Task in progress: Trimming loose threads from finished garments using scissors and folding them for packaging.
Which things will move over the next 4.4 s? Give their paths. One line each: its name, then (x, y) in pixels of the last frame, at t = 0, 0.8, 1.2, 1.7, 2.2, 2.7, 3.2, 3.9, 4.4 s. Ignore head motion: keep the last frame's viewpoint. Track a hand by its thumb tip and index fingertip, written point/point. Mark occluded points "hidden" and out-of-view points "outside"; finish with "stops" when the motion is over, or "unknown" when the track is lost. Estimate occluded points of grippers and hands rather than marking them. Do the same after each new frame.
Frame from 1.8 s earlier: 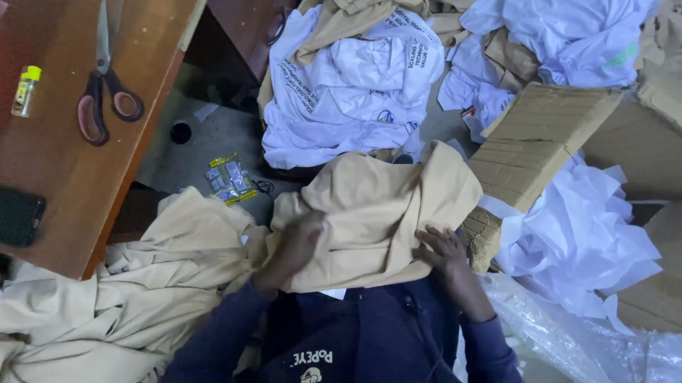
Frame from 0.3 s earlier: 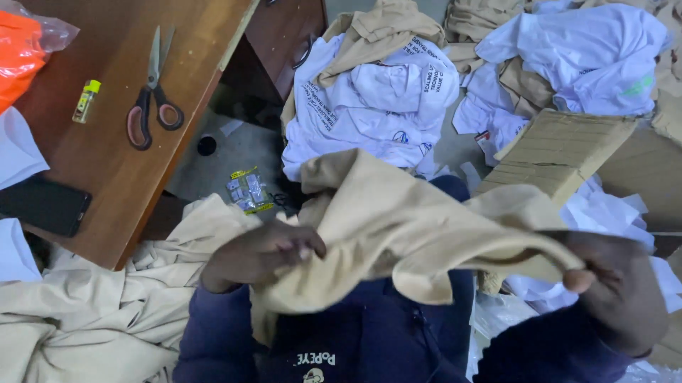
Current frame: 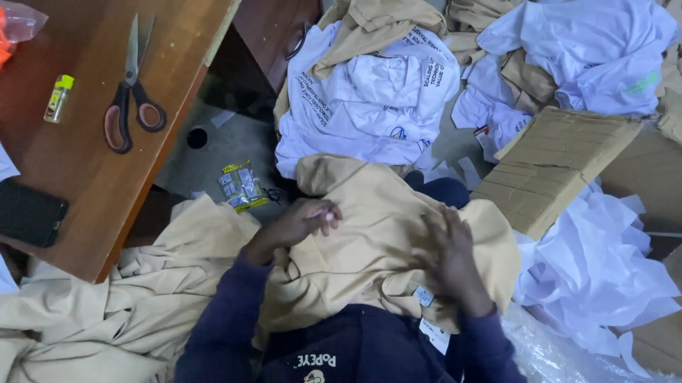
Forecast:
beige garment: (384, 245) (466, 252) stops
white shirt with embroidered badge and text: (382, 96) (392, 104) (396, 127) (362, 239) (357, 233) (360, 238) (356, 237) (366, 236) (361, 229)
small thread snips: (323, 214) hidden hidden hidden hidden hidden hidden (401, 308) (405, 312)
left hand: (331, 214)/(338, 221) (379, 123)/(383, 125) (353, 152)/(360, 146) (355, 275)/(363, 282) (361, 293)/(366, 306) (357, 279)/(361, 289) (388, 290)/(389, 262) (399, 314)/(415, 293) (404, 320)/(420, 304)
right hand: (411, 253)/(424, 212) (421, 251)/(421, 243) (429, 247)/(425, 236) (469, 274)/(455, 274) (439, 274)/(432, 258) (432, 287)/(433, 273) (429, 302)/(420, 284) (449, 276)/(438, 279) (436, 292)/(443, 270)

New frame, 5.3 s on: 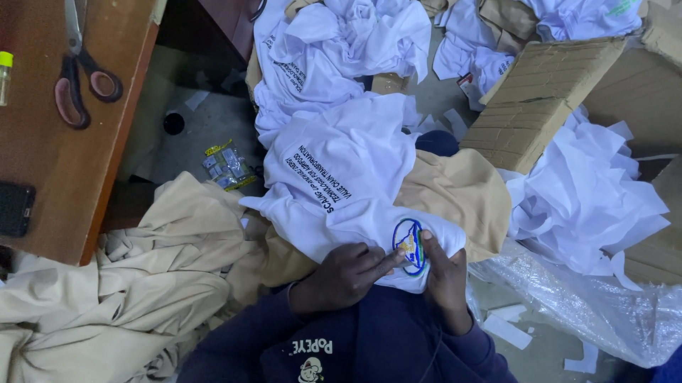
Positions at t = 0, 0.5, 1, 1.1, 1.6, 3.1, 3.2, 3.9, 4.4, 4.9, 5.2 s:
small thread snips: (394, 261) (394, 261) (395, 257) (395, 256) (394, 259) (373, 266) (379, 280) (352, 244) (355, 244) (356, 231) (356, 222)
left hand: (391, 271)/(407, 252) (389, 268)/(398, 245) (389, 267)/(397, 239) (389, 266)/(396, 238) (389, 267)/(395, 239) (379, 273)/(383, 235) (375, 275)/(389, 238) (357, 237)/(356, 238) (349, 242)/(356, 235) (347, 238)/(359, 225) (368, 223)/(370, 212)
right hand: (428, 238)/(421, 238) (427, 245)/(418, 246) (429, 257)/(428, 238) (427, 256)/(427, 238) (436, 246)/(415, 239) (435, 249)/(418, 233) (431, 252)/(416, 235) (380, 261)/(376, 248) (404, 245)/(397, 233) (410, 251)/(406, 228) (410, 247)/(402, 225)

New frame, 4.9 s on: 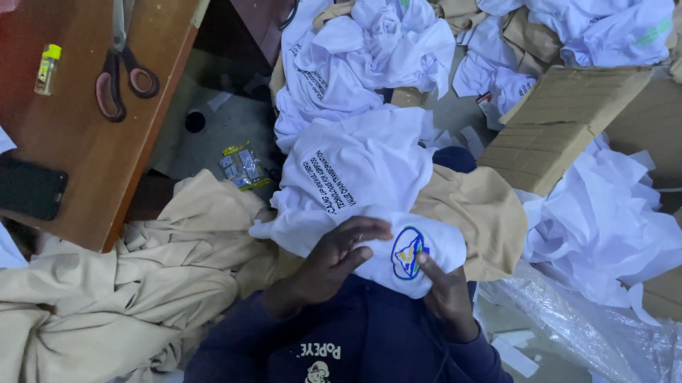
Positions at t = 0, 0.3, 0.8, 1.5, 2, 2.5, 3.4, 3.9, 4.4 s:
white shirt with embroidered badge and text: (359, 197) (357, 195) (362, 183) (365, 194) stops
small thread snips: (375, 237) (377, 228) (399, 216) (403, 257) (406, 258) (401, 262) (397, 261) (394, 261) (407, 261)
left hand: (368, 244)/(380, 231) (388, 230)/(391, 219) (387, 207)/(402, 190) (402, 270)/(413, 235) (400, 268)/(412, 243) (399, 271)/(408, 243) (399, 271)/(402, 239) (394, 265)/(401, 241) (405, 269)/(412, 243)
right hand: (427, 260)/(423, 237) (427, 256)/(419, 234) (413, 278)/(412, 260) (441, 241)/(432, 226) (434, 251)/(432, 236) (440, 247)/(431, 236) (428, 254)/(425, 240) (425, 256)/(425, 243) (441, 255)/(442, 238)

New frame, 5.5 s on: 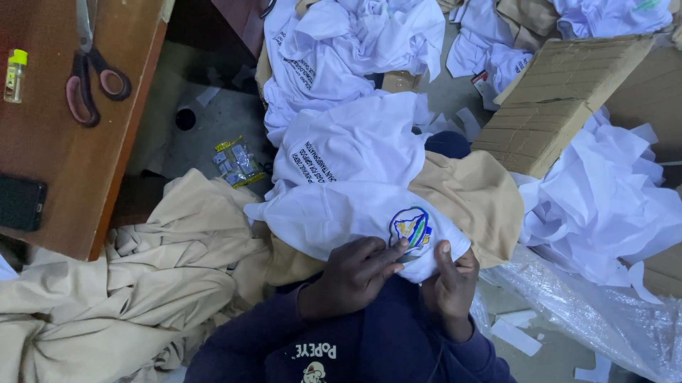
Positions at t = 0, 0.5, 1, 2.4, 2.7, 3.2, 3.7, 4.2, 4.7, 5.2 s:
left hand: (398, 267)/(407, 242) (397, 265)/(404, 244) (398, 264)/(404, 242) (392, 265)/(403, 242) (393, 265)/(403, 242) (394, 267)/(403, 243) (392, 264)/(400, 240) (392, 263)/(399, 239) (392, 264)/(402, 240) (393, 293)/(399, 274)
right hand: (444, 246)/(435, 234) (440, 251)/(428, 238) (439, 252)/(429, 242) (434, 253)/(428, 239) (434, 253)/(424, 238) stops

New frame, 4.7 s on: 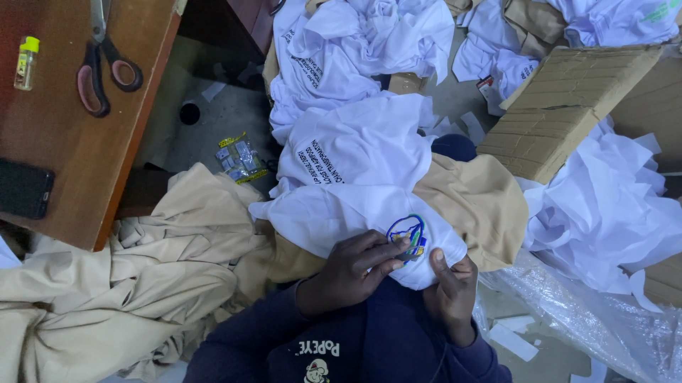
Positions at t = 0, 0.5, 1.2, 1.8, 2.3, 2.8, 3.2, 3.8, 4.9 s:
white shirt with embroidered badge and text: (359, 188) (354, 196) (394, 180) (412, 195) (397, 193) (390, 189) (391, 192) (390, 200) (401, 209)
small thread snips: (402, 255) hidden hidden hidden (332, 200) (395, 247) (450, 288) (403, 227) (340, 190)
left hand: (398, 264)/(409, 241) (398, 294)/(405, 275) (310, 183)/(312, 178) (365, 258)/(379, 266) (336, 199)/(341, 196) (430, 269)/(422, 272) (437, 286)/(436, 279) (410, 253)/(413, 221) (361, 196)/(362, 201)
right hand: (437, 254)/(428, 237) (439, 254)/(426, 236) (523, 215)/(534, 184) (596, 212)/(631, 209) (419, 210)/(436, 214) (462, 179)/(468, 159) (461, 224)/(441, 219) (426, 259)/(416, 236) (418, 270)/(411, 250)

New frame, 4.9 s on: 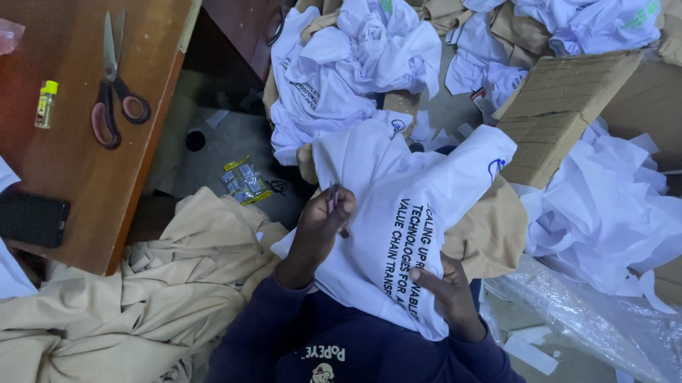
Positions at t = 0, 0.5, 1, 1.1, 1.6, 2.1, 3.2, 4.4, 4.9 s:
white shirt with embroidered badge and text: (394, 218) (391, 229) (395, 216) (393, 211) (398, 219) (395, 218) (399, 212) (399, 210) (410, 208)
small thread snips: (334, 202) (413, 224) (346, 222) (375, 226) (398, 265) (392, 266) (406, 239) (407, 240) (416, 235)
left hand: (354, 207)/(355, 211) (404, 199)/(401, 195) (357, 203)/(366, 185) (380, 244)/(385, 207) (393, 274)/(402, 246) (387, 269)/(403, 247) (402, 248)/(411, 223) (400, 246)/(413, 231) (407, 243)/(420, 223)
right hand: (415, 277)/(407, 258) (406, 290)/(399, 277) (422, 287)/(414, 269) (424, 283)/(418, 258) (443, 274)/(440, 258) (434, 276)/(429, 260) (432, 295)/(426, 261) (442, 262)/(433, 245) (458, 245)/(460, 236)

